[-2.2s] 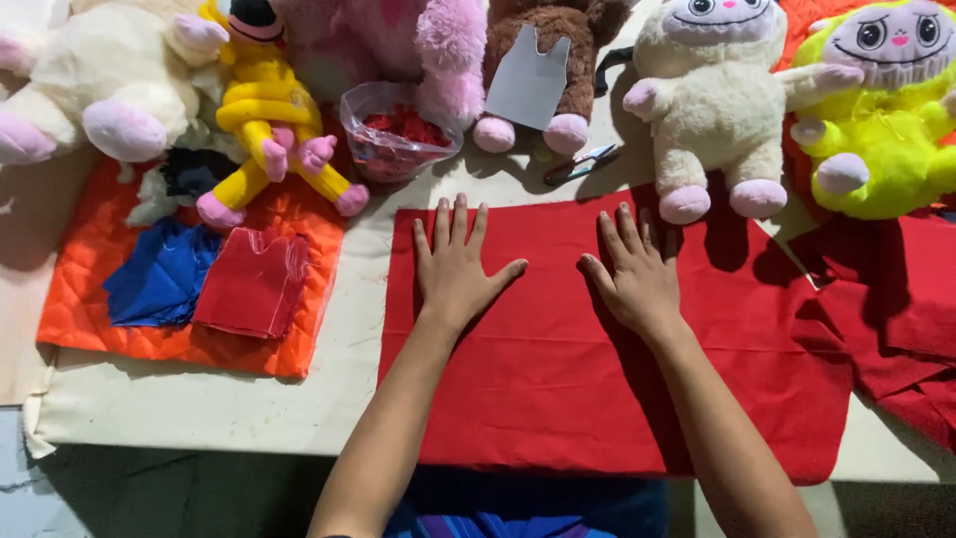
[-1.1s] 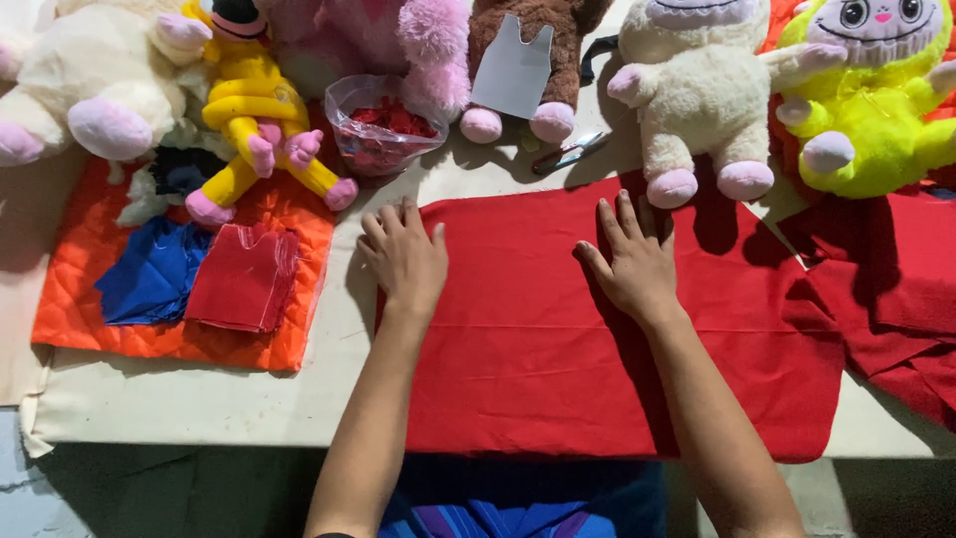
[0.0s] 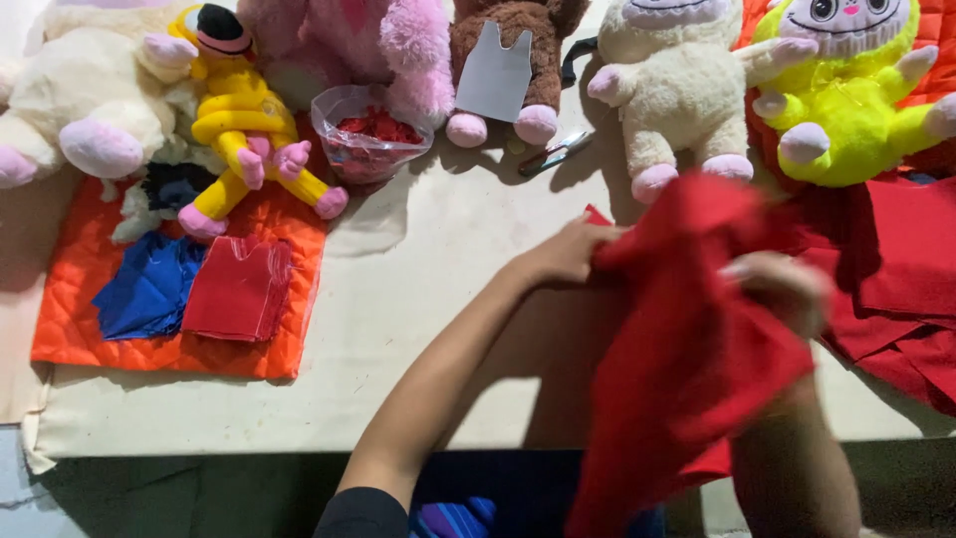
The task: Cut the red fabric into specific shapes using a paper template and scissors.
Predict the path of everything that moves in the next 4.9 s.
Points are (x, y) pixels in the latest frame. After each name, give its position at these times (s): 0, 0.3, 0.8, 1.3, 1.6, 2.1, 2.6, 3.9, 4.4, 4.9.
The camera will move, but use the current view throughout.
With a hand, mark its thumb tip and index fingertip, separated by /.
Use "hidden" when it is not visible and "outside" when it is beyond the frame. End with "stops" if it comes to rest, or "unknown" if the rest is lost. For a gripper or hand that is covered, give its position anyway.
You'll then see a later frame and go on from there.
large red fabric piece: (695, 329) (737, 287) (495, 329) (504, 288) (461, 330) (456, 345) (453, 348) (445, 346) stops
cream bunny-eared plush doll: (675, 82) (675, 82) (675, 82) (675, 82) (675, 82) (675, 82) (675, 82) (698, 85) (685, 99) (685, 99)
left hand: (586, 270)/(625, 252) (458, 233)/(501, 197) (125, 315)/(226, 254) (337, 167)/(352, 102) (513, 320)/(507, 243) (532, 296)/(513, 238) (532, 297)/(505, 238) (532, 298)/(506, 237) (503, 296)/(466, 229) (536, 258)/(505, 215)
right hand: (729, 298)/(702, 256) (949, 166)/(932, 136) (818, 257)/(780, 213) (736, 214)/(750, 180) (658, 221)/(660, 210) (661, 225)/(662, 221) (643, 269)/(660, 262) (705, 165)/(726, 166) (601, 236)/(627, 207) (566, 258)/(576, 221)

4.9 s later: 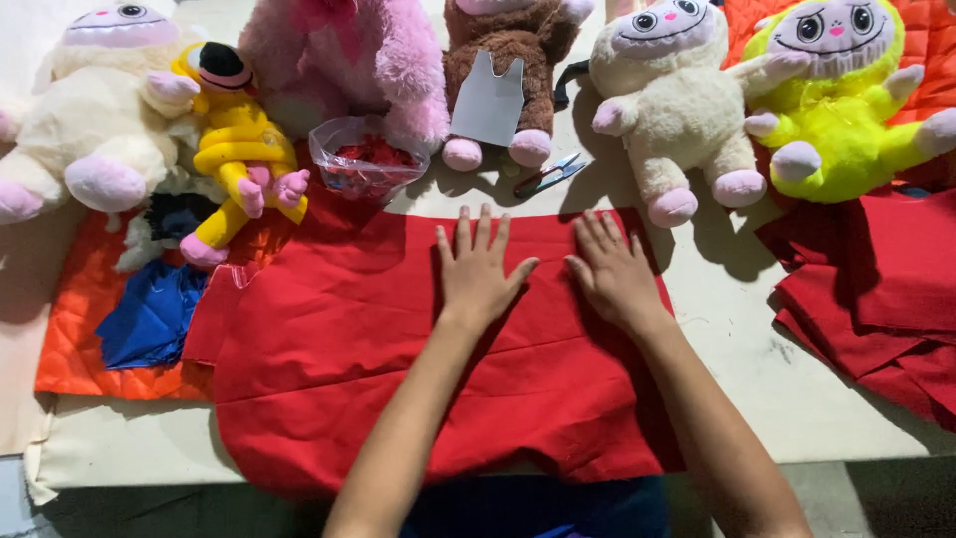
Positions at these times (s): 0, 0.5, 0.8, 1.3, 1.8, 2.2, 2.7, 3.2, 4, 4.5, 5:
white vest-shaped paper template: (488, 102) (490, 96) (501, 119) (585, 243) (566, 260) (583, 256) (590, 257) stops
left hand: (536, 259)/(505, 217) (534, 258)/(506, 223) (532, 254)/(506, 222) (571, 319)/(543, 248) (567, 321)/(544, 259) (598, 313)/(590, 262) (618, 326)/(602, 263) (626, 315)/(613, 268) stops
right hand: (566, 259)/(576, 223) (500, 127)/(502, 111) (525, 116)/(522, 111) (606, 243)/(617, 222) (620, 243)/(616, 231) (620, 238)/(623, 226) (630, 239)/(616, 219) (650, 225)/(640, 215) stops

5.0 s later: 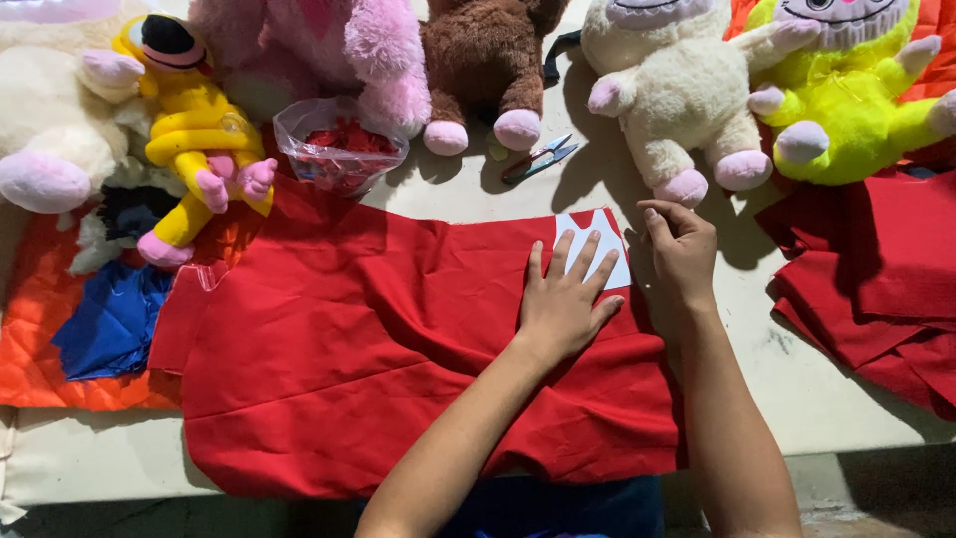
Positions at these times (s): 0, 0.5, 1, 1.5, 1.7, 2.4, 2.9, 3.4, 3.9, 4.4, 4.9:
white vest-shaped paper template: (592, 253) (593, 251) (575, 240) (596, 255) (605, 246) (590, 254) (590, 247) stops
small yellow tailor's chalk: (497, 151) (497, 151) (497, 151) (488, 168) (484, 175) (619, 226) (624, 226) (623, 221) (612, 200) (640, 192) (616, 208)
left hand: (623, 300)/(614, 257) (623, 299)/(616, 257) (618, 302)/(611, 269) (608, 318)/(593, 286) (610, 314)/(596, 286) (625, 303)/(613, 258) (616, 275)/(617, 248) (619, 271)/(612, 238) (605, 278)/(609, 249) (607, 268)/(606, 236) (604, 274)/(611, 234)
right hand: (649, 214)/(638, 204) (649, 212)/(638, 203) (581, 203)/(574, 191) (501, 173)/(503, 173) (496, 177)/(497, 174) (624, 227)/(622, 224) (629, 234)/(632, 235) (632, 229)/(632, 233) (612, 206)/(618, 211) (641, 194)/(645, 203) (618, 218)/(620, 213)

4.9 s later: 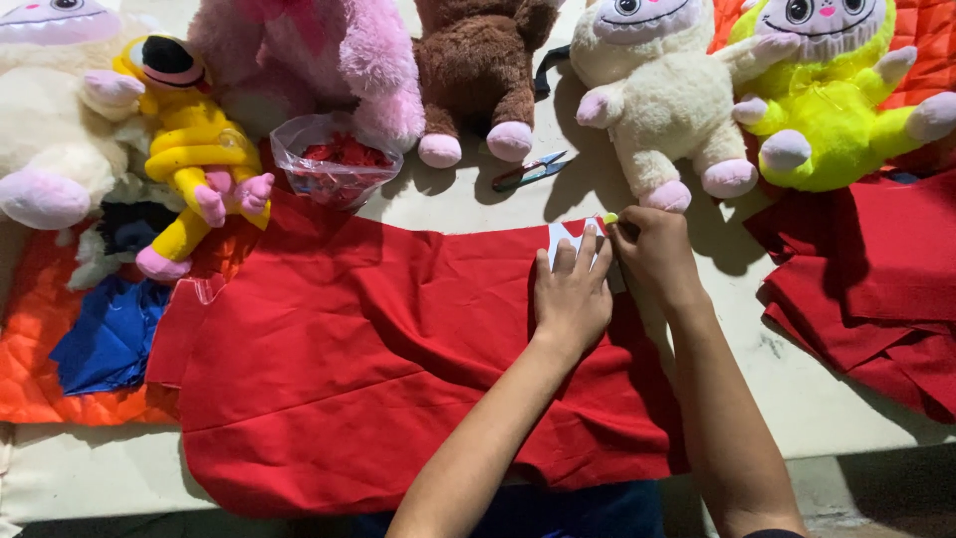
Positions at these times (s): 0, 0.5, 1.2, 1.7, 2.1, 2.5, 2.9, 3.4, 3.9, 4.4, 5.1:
white vest-shaped paper template: (580, 254) (574, 253) (575, 253) (582, 259) (584, 260) (585, 256) (568, 246) (585, 248) (565, 239) (589, 248) (607, 258)
small yellow tailor's chalk: (609, 218) (593, 219) hidden hidden hidden (568, 222) (580, 212) (597, 197) (568, 211) (617, 215) (639, 280)
left hand: (600, 283)/(606, 244) (594, 293)/(592, 272) (590, 292)/(592, 268) (604, 281)/(603, 245) (606, 278)/(604, 251) (585, 294)/(583, 268) (584, 301)/(589, 265) (605, 279)/(605, 254) (605, 281)/(603, 251) (597, 276)/(609, 236) (605, 271)/(614, 244)
right hand: (612, 228)/(613, 223) (602, 218)/(601, 211) (588, 215)/(596, 223) (586, 222)/(593, 236) (576, 233)/(586, 238) (575, 224)/(580, 221) (573, 215)/(573, 209) (596, 195)/(601, 186) (570, 212)/(570, 204) (624, 221)/(618, 201) (648, 281)/(637, 270)

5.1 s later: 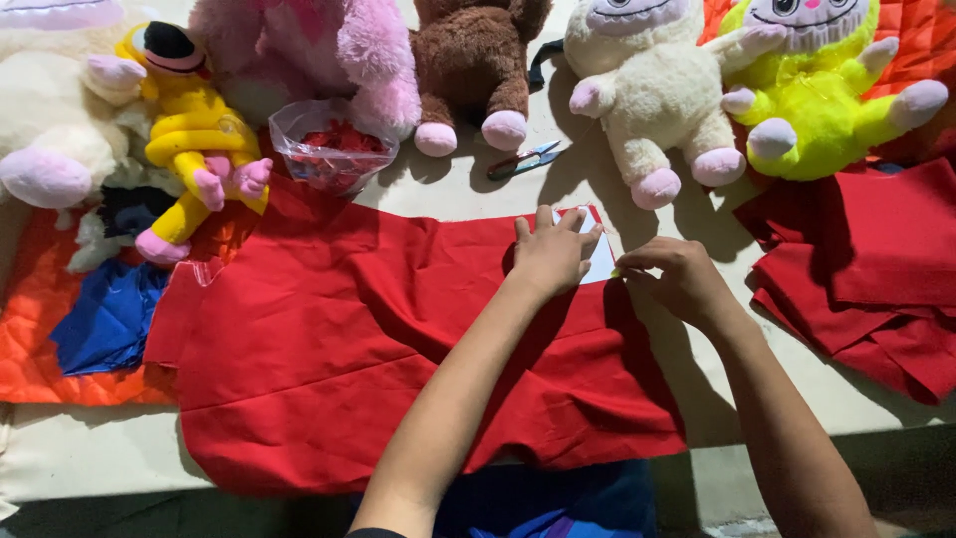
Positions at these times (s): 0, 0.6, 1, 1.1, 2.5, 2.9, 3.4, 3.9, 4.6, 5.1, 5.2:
white vest-shaped paper template: (589, 253) (594, 255) (593, 252) (594, 250) (606, 260) (591, 243) (571, 237) (568, 242) (574, 251) (558, 254) (557, 251)
small yellow tailor's chalk: (617, 272) hidden hidden hidden (658, 215) (647, 186) hidden hidden hidden hidden hidden
left hand: (587, 265)/(596, 239) (589, 265)/(600, 237) (591, 267)/(600, 239) (591, 268)/(601, 239) (604, 268)/(611, 242) (603, 262)/(611, 254) (599, 278)/(610, 251) (595, 275)/(603, 248) (595, 279)/(594, 250) (593, 276)/(587, 263) (594, 276)/(588, 260)
right hand: (627, 274)/(616, 264) (618, 279)/(612, 275) (597, 284)/(591, 282) (595, 286)/(588, 283) (664, 218)/(668, 205) (652, 191)/(653, 178) (554, 210)/(545, 215) (547, 214)/(541, 222) (548, 221)/(543, 231) (544, 237)/(543, 243) (549, 236)/(549, 241)

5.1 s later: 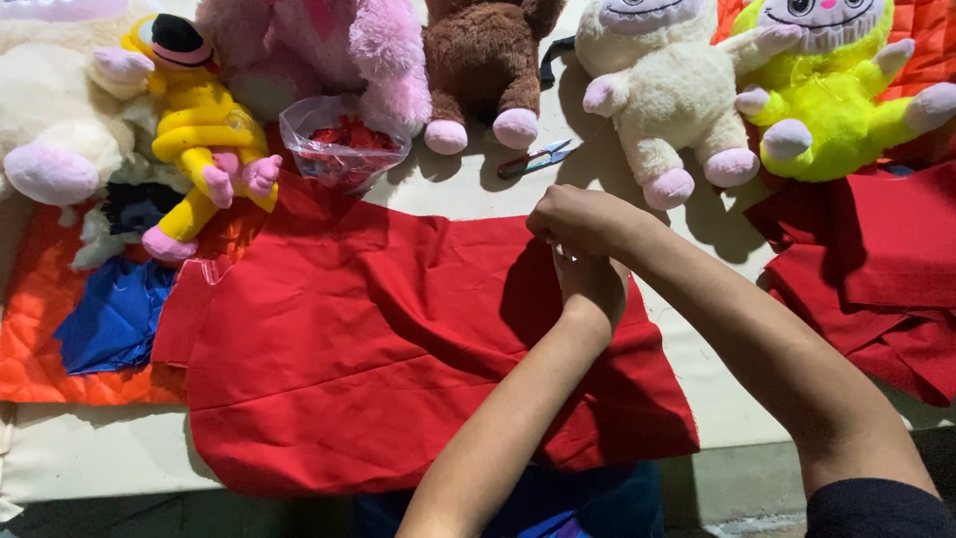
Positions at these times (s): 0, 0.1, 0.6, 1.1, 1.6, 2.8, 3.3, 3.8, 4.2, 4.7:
white vest-shaped paper template: (568, 253) (567, 250) (577, 241) (569, 255) hidden (565, 260) (563, 269) (564, 270) (598, 217) (598, 218)
left hand: (604, 275)/(597, 262) (604, 275)/(598, 259) (608, 282)/(613, 249) (608, 277)/(599, 262) (598, 285)/(592, 281) (600, 281)/(599, 278) (603, 277)/(602, 273) (603, 278)/(603, 272) (602, 276)/(601, 270) (608, 271)/(607, 263)
right hand: (554, 236)/(553, 242) (560, 235)/(560, 239) (555, 211)/(550, 219) (556, 236)/(554, 242) (556, 242)/(559, 254) (561, 230)/(554, 239) (550, 243)/(555, 249) (547, 248)/(550, 251) (546, 255)/(552, 262) (538, 250)/(537, 259)

